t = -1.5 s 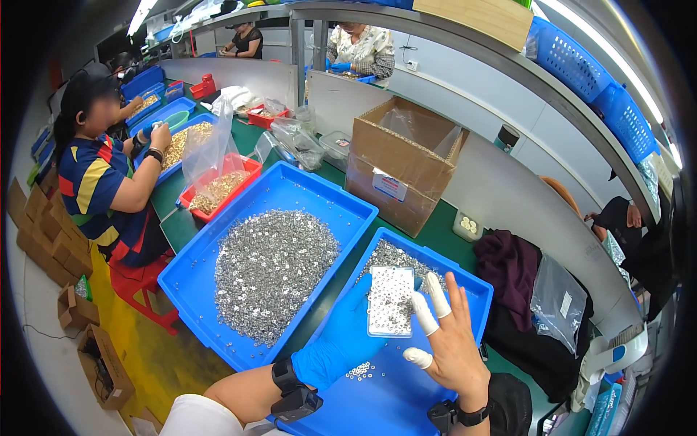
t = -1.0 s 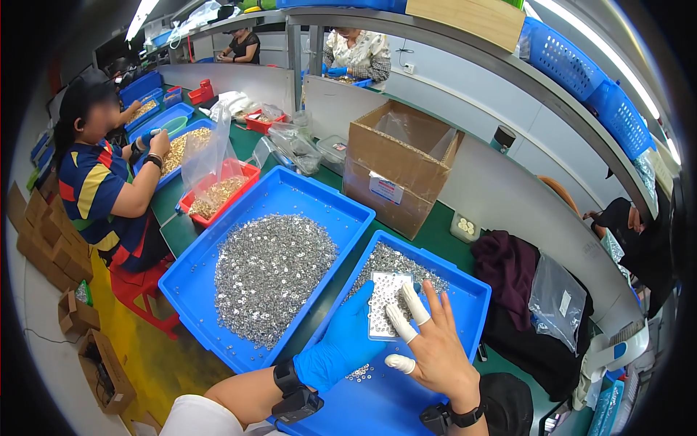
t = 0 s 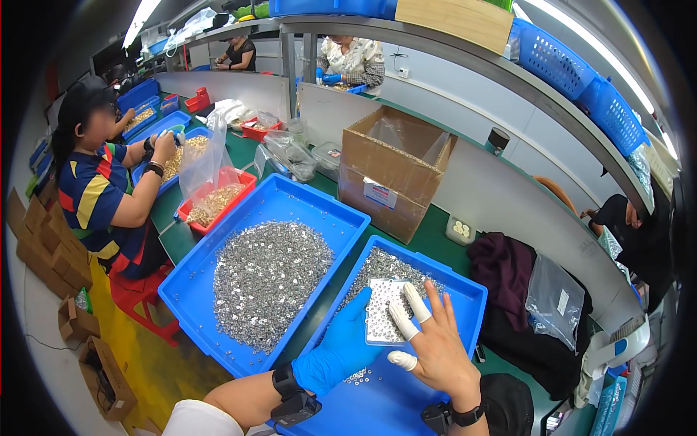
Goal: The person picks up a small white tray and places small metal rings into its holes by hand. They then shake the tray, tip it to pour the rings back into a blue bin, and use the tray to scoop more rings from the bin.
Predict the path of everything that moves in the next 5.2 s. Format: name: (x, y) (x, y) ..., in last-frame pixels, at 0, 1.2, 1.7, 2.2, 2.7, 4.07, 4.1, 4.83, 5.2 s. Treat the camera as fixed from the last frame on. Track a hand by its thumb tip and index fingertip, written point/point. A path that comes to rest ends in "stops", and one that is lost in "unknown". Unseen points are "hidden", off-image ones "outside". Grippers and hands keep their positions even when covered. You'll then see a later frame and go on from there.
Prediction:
small white tray: (387, 312) (390, 314) (390, 315) (396, 328) (397, 333) (383, 312) stops
batch of small metal rings: (387, 314) (390, 315) (390, 316) (396, 329) (397, 334) (383, 313) stops
left hand: (367, 290)/(394, 284) (372, 292)/(400, 289) (377, 296)/(403, 293) (385, 304)/(409, 303) (383, 305)/(412, 304) (363, 290)/(390, 285) stops

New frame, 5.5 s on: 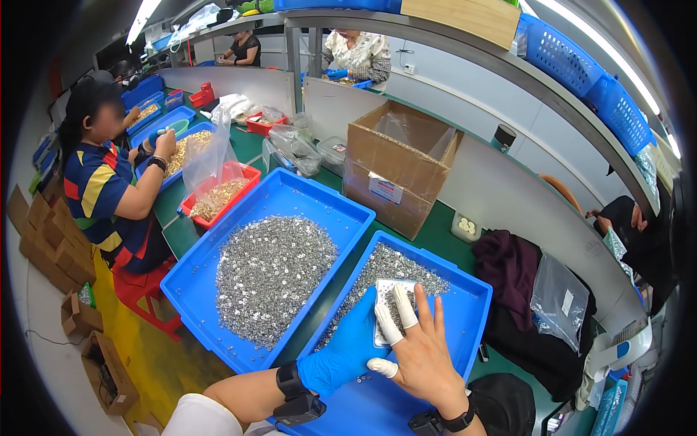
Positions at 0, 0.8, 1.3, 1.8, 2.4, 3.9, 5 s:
small white tray: (394, 312) (393, 312) (395, 315) (394, 318) (396, 332) (401, 337) (395, 339)
batch of small metal rings: (393, 312) (392, 313) (395, 316) (394, 319) (396, 332) (401, 337) (395, 339)
left hand: (374, 291)/(402, 285) (372, 288)/(401, 282) (374, 286)/(411, 287) (372, 290)/(407, 288) (380, 298)/(415, 306) (395, 308)/(423, 315) (390, 305)/(414, 314)
right hand: (365, 363)/(382, 309) (388, 343)/(412, 292) (434, 309)/(444, 275) (390, 352)/(425, 280) (436, 301)/(418, 297) (431, 312)/(422, 300) (434, 317)/(423, 303)

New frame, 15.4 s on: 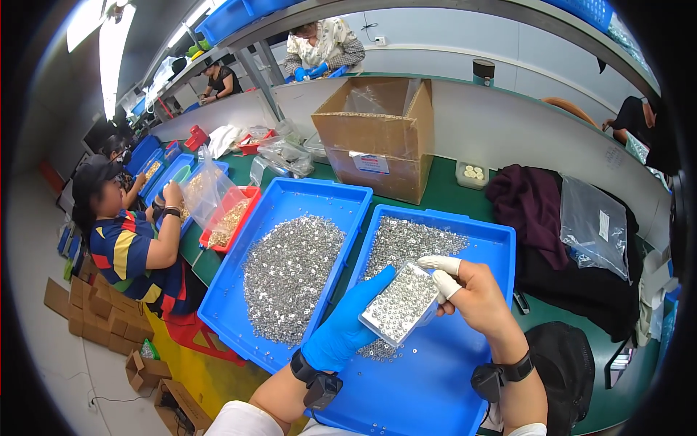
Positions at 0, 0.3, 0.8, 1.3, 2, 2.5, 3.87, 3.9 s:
small white tray: (400, 304) (399, 304) (400, 304) (397, 287) (398, 266) hidden (333, 281) (333, 282)
batch of small metal rings: (400, 304) (399, 304) (400, 304) (397, 287) (398, 266) hidden hidden hidden
left hand: (385, 272)/(410, 273) (386, 276)/(408, 274) (391, 284)/(411, 269) (372, 259)/(397, 257) (367, 229)/(386, 218) (445, 245)/(428, 196) (322, 258)/(349, 235) (322, 259)/(350, 235)
right hand: (438, 280)/(420, 264) (439, 283)/(420, 263) (438, 276)/(421, 262) (434, 266)/(416, 265) (431, 262)/(408, 266) (441, 249)/(412, 255) (336, 295)/(353, 284) (337, 298)/(353, 288)

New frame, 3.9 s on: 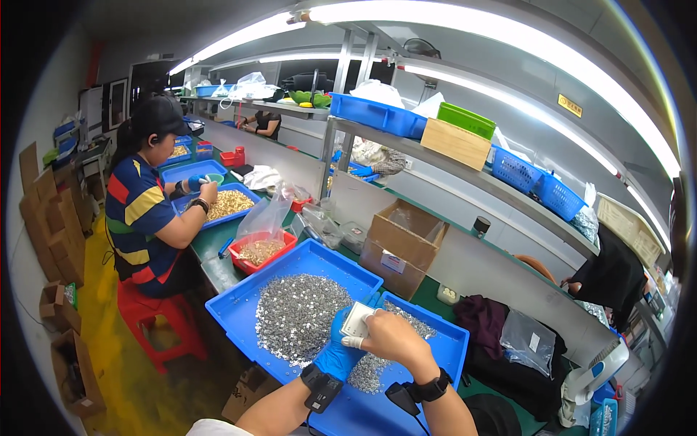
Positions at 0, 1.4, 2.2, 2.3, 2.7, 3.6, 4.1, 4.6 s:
small white tray: (357, 324) (402, 339) (403, 338) (402, 338) (403, 340) (407, 334) (412, 338) (431, 348)
left hand: (354, 307)/(375, 299) (386, 336)/(407, 334) (389, 335)/(411, 331) (388, 334)/(411, 330) (381, 335)/(402, 330) (305, 274)/(303, 269) (372, 334)/(372, 327) (370, 349)/(379, 341)
right hand: (363, 333)/(373, 330) (419, 339)/(414, 342) (419, 341)/(413, 341) (419, 341)/(414, 341) (420, 340)/(414, 340) (422, 335)/(417, 332) (427, 338)/(429, 330) (439, 355)/(440, 344)

